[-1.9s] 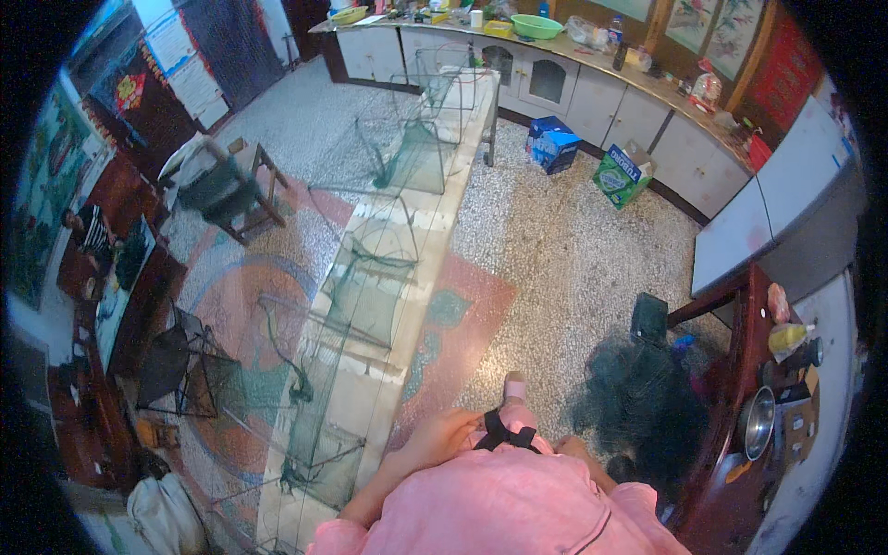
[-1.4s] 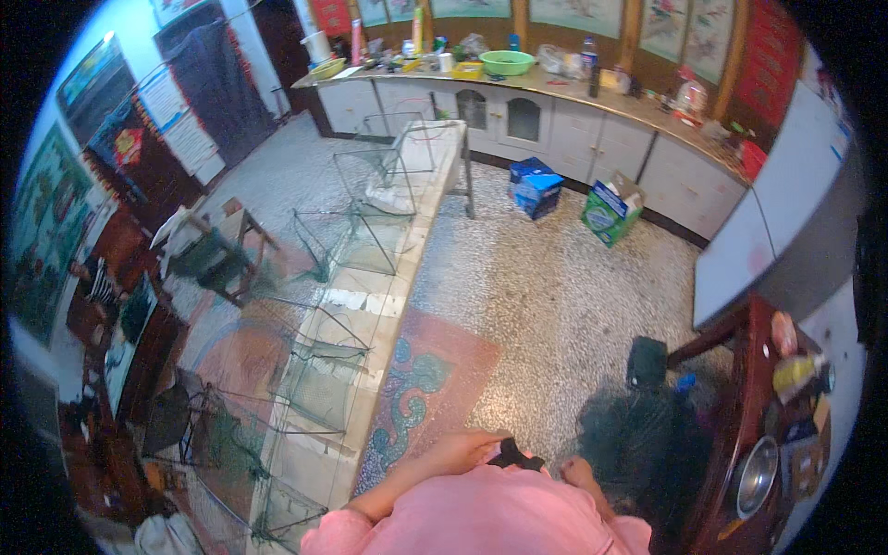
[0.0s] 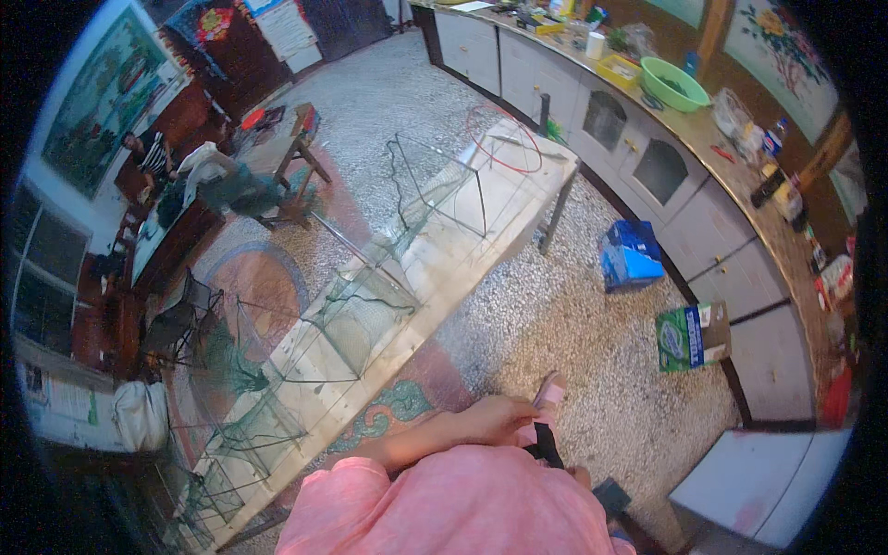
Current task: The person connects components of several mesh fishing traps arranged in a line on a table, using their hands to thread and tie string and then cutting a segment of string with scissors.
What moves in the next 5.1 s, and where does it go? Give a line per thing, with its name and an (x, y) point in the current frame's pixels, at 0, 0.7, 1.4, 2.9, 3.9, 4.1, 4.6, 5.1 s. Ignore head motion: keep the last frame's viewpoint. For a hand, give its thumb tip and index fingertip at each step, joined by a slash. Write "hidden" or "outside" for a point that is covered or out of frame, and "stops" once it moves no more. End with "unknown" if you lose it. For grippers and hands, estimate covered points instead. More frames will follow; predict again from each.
large scissors with dark blue handles: (651, 101) (651, 101) (651, 101) (651, 101) (629, 151) (598, 163) (564, 183) (513, 178)
thin dark string: hidden hidden hidden hidden hidden hidden (463, 211) (487, 196)
left hand: (533, 437)/(538, 423) (609, 303)/(603, 283) (605, 206)/(607, 199) (607, 143)/(602, 142) (567, 175)/(559, 169) (529, 201)/(515, 195) (467, 212)/(454, 218) (491, 211)/(490, 204)
right hand: (566, 469)/(565, 473) (645, 341)/(644, 344) (649, 309)/(651, 311) (654, 117)/(659, 110) (620, 145)/(615, 155) (605, 182)/(592, 176) (578, 201)/(547, 203) (512, 168)/(495, 206)

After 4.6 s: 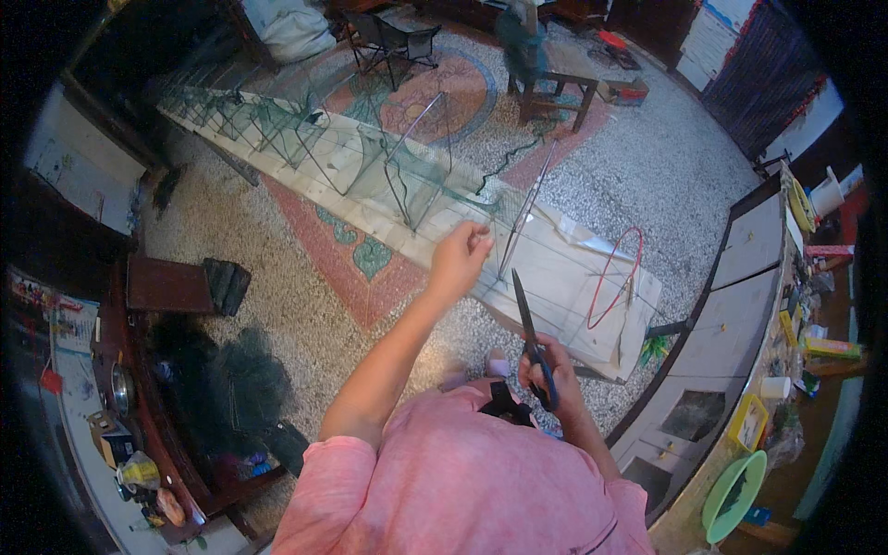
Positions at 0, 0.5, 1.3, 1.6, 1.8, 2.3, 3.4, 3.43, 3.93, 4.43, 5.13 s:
large scissors with dark blue handles: (533, 345) (515, 276) (515, 267) (512, 267) (514, 269) (524, 277) (522, 264) (520, 264) (526, 254) (581, 367) (619, 316)
thin dark string: (493, 239) (495, 253) (487, 287) (483, 284) (485, 292) (456, 279) (464, 288) (464, 288) hidden hidden hidden
left hand: (490, 242)/(484, 232) (475, 258)/(487, 258) (464, 284)/(473, 282) (463, 286)/(472, 284) (463, 293)/(473, 292) (442, 279)/(450, 277) (447, 289)/(454, 284) (446, 289)/(453, 285) (435, 294)/(441, 295) (449, 305)/(454, 302) (485, 308)/(494, 305)
right hand: (526, 371)/(529, 337) (545, 279)/(503, 271) (529, 276)/(498, 278) (521, 267)/(493, 277) (522, 271)/(494, 277) (523, 280)/(499, 286) (531, 265)/(500, 280) (528, 267)/(502, 281) (515, 271)/(510, 270) (566, 388)/(574, 368) (612, 337)/(630, 325)

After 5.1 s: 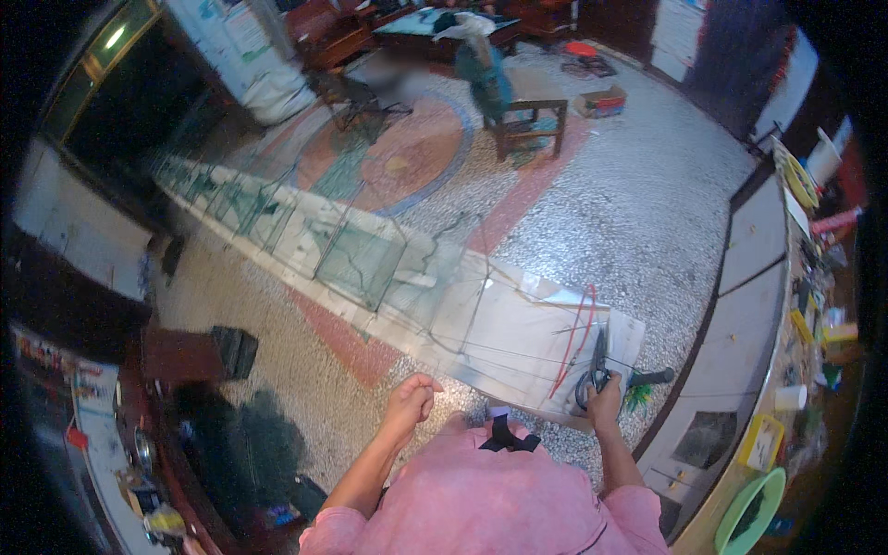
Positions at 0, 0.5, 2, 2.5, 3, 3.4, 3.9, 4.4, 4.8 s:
thin dark string: hidden hidden hidden hidden hidden (191, 233) (184, 171) (187, 178) (198, 156)
left hand: (431, 392)/(439, 389) (409, 389)/(416, 384) (240, 367)/(246, 367) (234, 345)/(237, 344) (201, 306)/(204, 304) (183, 292)/(185, 290) (172, 231)/(175, 231) (190, 212)/(192, 212) (208, 179)/(211, 176)
right hand: (592, 389)/(612, 374) (551, 419)/(554, 410) (230, 279)/(232, 284) (242, 284)/(244, 291) (203, 270)/(207, 273) (167, 226)/(170, 226) (181, 169)/(184, 168) (183, 173)/(187, 173) (188, 145)/(192, 145)

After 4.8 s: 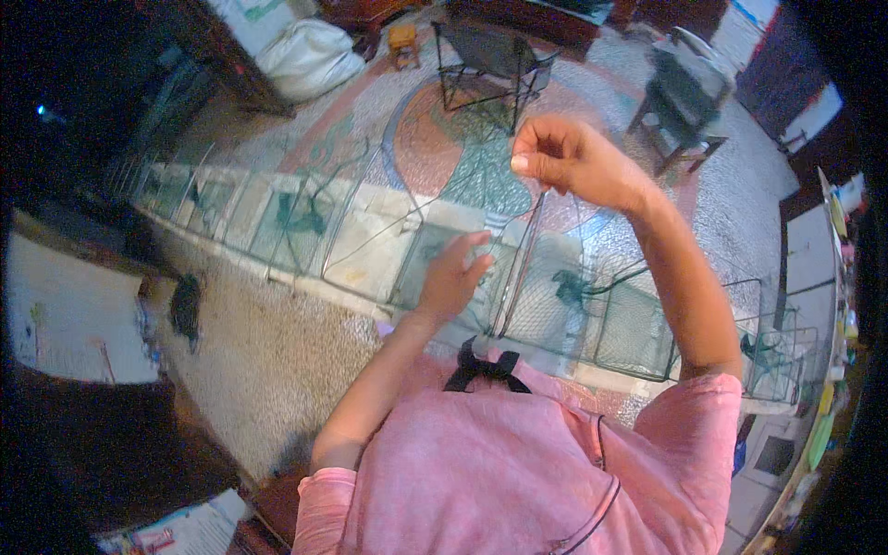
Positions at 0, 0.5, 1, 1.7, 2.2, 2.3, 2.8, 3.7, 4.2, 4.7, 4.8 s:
thin dark string: (465, 191) (528, 185) (511, 204) (504, 213) (508, 216) (508, 215) (503, 218) (500, 221) (498, 212) (490, 223) (490, 223)
left hand: (484, 259)/(482, 246) (489, 197)/(493, 197) (500, 203)/(505, 204) (492, 198)/(498, 204) (512, 237)/(513, 240) (509, 228)/(510, 231) (505, 221)/(508, 222) (494, 221)/(494, 221) (494, 218)/(497, 217) (487, 224)/(499, 223) (485, 227)/(499, 223)
right hand: (512, 165)/(524, 168) (564, 168)/(572, 174) (518, 204)/(520, 201) (513, 227)/(521, 221) (516, 207)/(519, 211) (519, 208)/(517, 210) (516, 219)/(516, 215) (508, 228)/(516, 224) (505, 212)/(505, 211) (498, 220)/(501, 219) (497, 219)/(500, 220)

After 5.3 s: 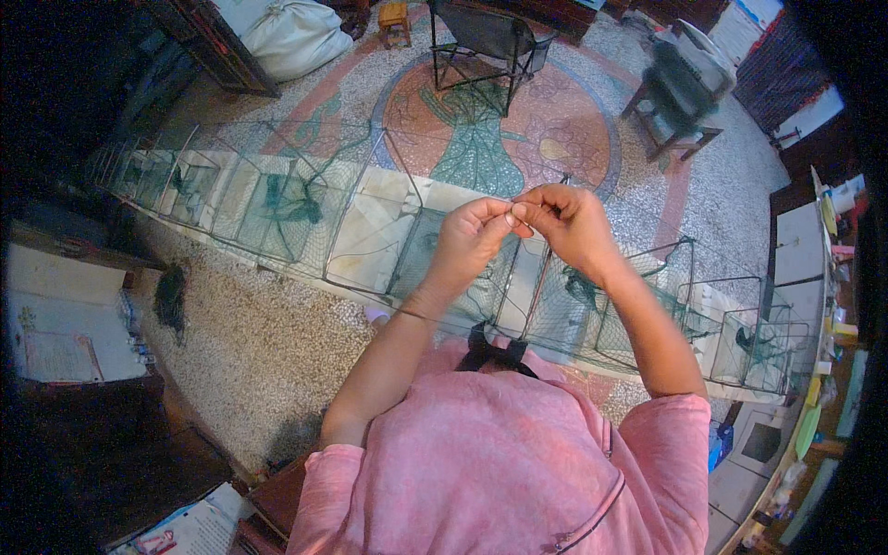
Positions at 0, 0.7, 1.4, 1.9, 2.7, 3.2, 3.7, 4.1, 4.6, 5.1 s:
thin dark string: (511, 210) (535, 205) (570, 195) (566, 194) (467, 172) (548, 202) (552, 196) (533, 217) (537, 208) (533, 207)
left hand: (515, 216)/(523, 214) (525, 207)/(533, 207) (564, 201)/(570, 208) (578, 203)/(579, 213) (550, 190)/(532, 160) (524, 204)/(533, 213) (547, 203)/(552, 217) (552, 185)/(559, 190) (530, 186)/(537, 187) (525, 181)/(536, 190)
right hand: (522, 209)/(522, 210) (568, 199)/(551, 202) (591, 193)/(586, 196) (579, 188)/(577, 193) (485, 155)/(490, 158) (591, 179)/(585, 180) (587, 187)/(587, 188) (544, 209)/(543, 211) (559, 205)/(555, 201) (548, 198)/(546, 196)

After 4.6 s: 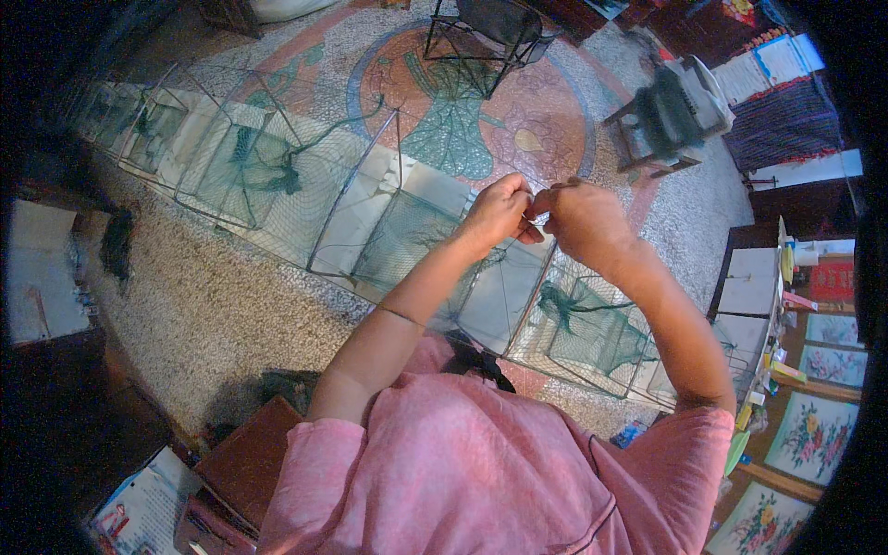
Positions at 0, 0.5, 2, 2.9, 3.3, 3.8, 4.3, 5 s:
thin dark string: (530, 222) (527, 220) (579, 196) (547, 211) (534, 218) (529, 210) (534, 212) (564, 199)
left hand: (527, 198)/(533, 200) (524, 192)/(532, 202) (559, 195)/(560, 205) (548, 176)/(540, 208) (534, 202)/(541, 204) (524, 187)/(531, 197) (523, 190)/(529, 197) (543, 206)/(558, 189)
right hand: (554, 225)/(551, 220) (545, 215)/(542, 212) (621, 133)/(634, 163) (580, 200)/(569, 219) (553, 230)/(552, 225) (546, 219)/(543, 215) (555, 208)/(559, 204) (664, 160)/(660, 169)

